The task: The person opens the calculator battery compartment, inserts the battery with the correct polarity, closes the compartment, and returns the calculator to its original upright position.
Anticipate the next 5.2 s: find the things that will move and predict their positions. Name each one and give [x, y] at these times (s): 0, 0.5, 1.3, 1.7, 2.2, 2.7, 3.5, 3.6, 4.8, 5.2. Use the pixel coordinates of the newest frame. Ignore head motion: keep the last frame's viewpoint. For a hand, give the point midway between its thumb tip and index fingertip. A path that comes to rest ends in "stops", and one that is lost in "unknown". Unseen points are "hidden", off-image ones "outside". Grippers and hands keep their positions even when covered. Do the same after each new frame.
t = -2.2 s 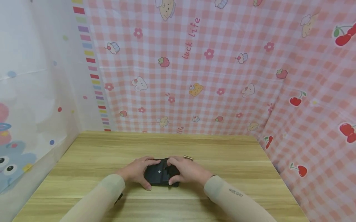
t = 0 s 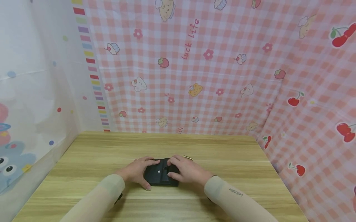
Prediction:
small black battery cover: [169, 168] [169, 165] [172, 161] [179, 158] [185, 155] [195, 147] [218, 134] [223, 132] [237, 139] [233, 144]
right hand: [168, 167] [167, 163] [171, 160] [176, 157] [182, 156] [191, 147] [212, 134] [217, 132] [231, 137] [227, 147]

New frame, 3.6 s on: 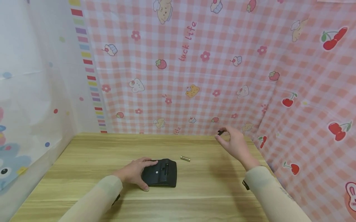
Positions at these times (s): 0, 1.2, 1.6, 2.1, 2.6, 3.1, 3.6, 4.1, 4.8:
small black battery cover: [220, 133] [234, 139] [230, 144] hidden hidden hidden hidden hidden [222, 161]
right hand: [214, 133] [227, 138] [224, 147] [220, 151] [220, 152] [220, 158] [220, 158] [219, 159] [221, 152]

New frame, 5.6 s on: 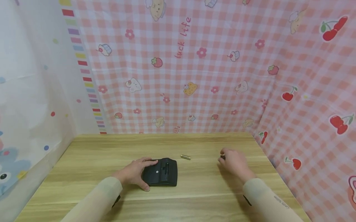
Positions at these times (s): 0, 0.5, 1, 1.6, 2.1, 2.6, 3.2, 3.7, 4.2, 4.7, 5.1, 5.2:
gold cylindrical battery: [186, 157] [186, 157] [186, 157] [186, 157] [186, 157] [184, 156] [183, 155] [181, 154] [183, 152] [185, 146] [182, 146] [181, 146]
right hand: [217, 155] [207, 159] [198, 158] [191, 156] [185, 154] [184, 153] [183, 154] [180, 152] [183, 151] [182, 145] [179, 143] [179, 143]

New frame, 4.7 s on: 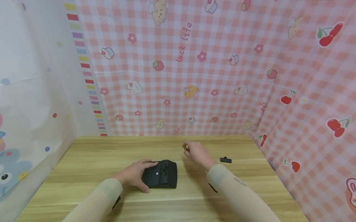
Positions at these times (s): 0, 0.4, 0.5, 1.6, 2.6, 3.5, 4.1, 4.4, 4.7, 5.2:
gold cylindrical battery: [185, 149] [183, 148] [181, 148] [172, 153] [168, 165] [167, 169] stops
right hand: [182, 147] [179, 145] [179, 145] [172, 149] [166, 160] [166, 163] [165, 163] [165, 163] [166, 163] [167, 167]

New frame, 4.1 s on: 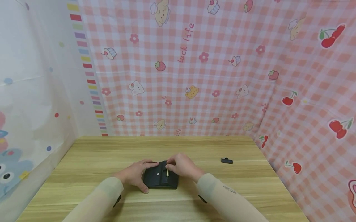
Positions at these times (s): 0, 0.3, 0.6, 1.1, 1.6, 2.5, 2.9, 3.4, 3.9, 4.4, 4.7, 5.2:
right hand: [166, 163] [166, 164] [167, 163] [168, 168] [167, 171] [167, 173] stops

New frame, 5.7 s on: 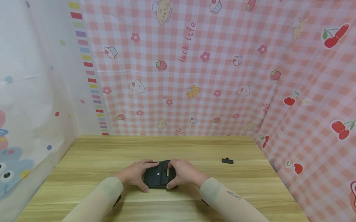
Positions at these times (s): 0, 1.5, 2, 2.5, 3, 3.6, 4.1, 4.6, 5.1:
right hand: [167, 174] [174, 170] [191, 165] [205, 159] [212, 155] [221, 153] [220, 157] stops

